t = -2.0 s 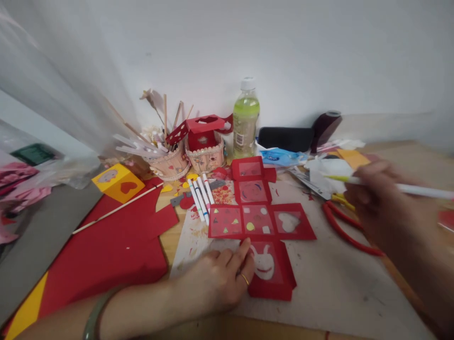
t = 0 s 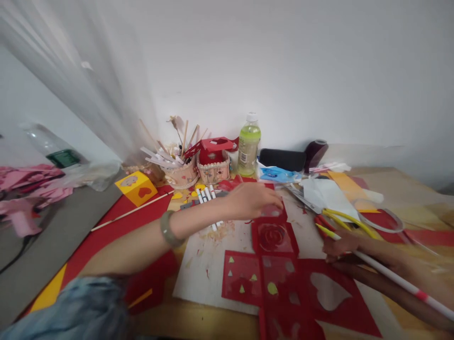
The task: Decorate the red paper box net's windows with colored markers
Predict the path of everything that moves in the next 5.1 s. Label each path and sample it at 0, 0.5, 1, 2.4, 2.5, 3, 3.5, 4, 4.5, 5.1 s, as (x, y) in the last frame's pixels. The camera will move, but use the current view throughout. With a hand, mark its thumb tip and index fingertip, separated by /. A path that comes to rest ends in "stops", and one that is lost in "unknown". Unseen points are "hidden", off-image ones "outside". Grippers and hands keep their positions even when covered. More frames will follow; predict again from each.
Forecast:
red paper box net: (279, 271) (348, 227) (284, 213) (277, 199) stops
white marker with yellow tip and pink band: (387, 272) hidden hidden (314, 233) (312, 235) stops
left hand: (260, 203)/(279, 210) (277, 195)/(279, 196) (258, 241)/(260, 242) (261, 242)/(265, 248) stops

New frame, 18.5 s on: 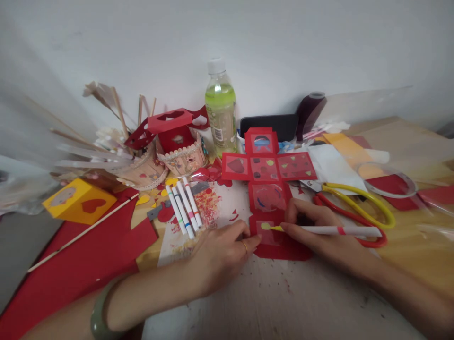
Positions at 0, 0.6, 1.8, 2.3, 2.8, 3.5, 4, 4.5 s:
left hand: (253, 243)/(256, 243) (253, 243)/(255, 244) (253, 243)/(259, 242) (259, 235)/(247, 248) (256, 241)/(258, 226) (253, 245)/(263, 234) (254, 245)/(261, 236) (252, 246)/(262, 240)

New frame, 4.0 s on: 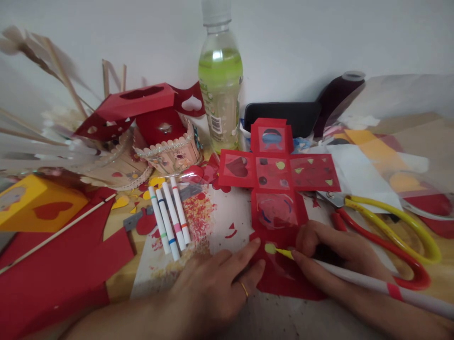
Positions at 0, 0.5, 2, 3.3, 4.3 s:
white marker with yellow tip and pink band: (363, 280) (365, 279) (350, 281) (355, 264) (348, 268)
left hand: (253, 273)/(262, 256) (251, 274)/(263, 261) (251, 274)/(263, 258) (242, 299)/(255, 269) (239, 291)/(253, 269)
right hand: (294, 248)/(308, 267) (294, 248)/(312, 267) (282, 252)/(298, 268) (296, 245)/(317, 258) (291, 245)/(315, 259)

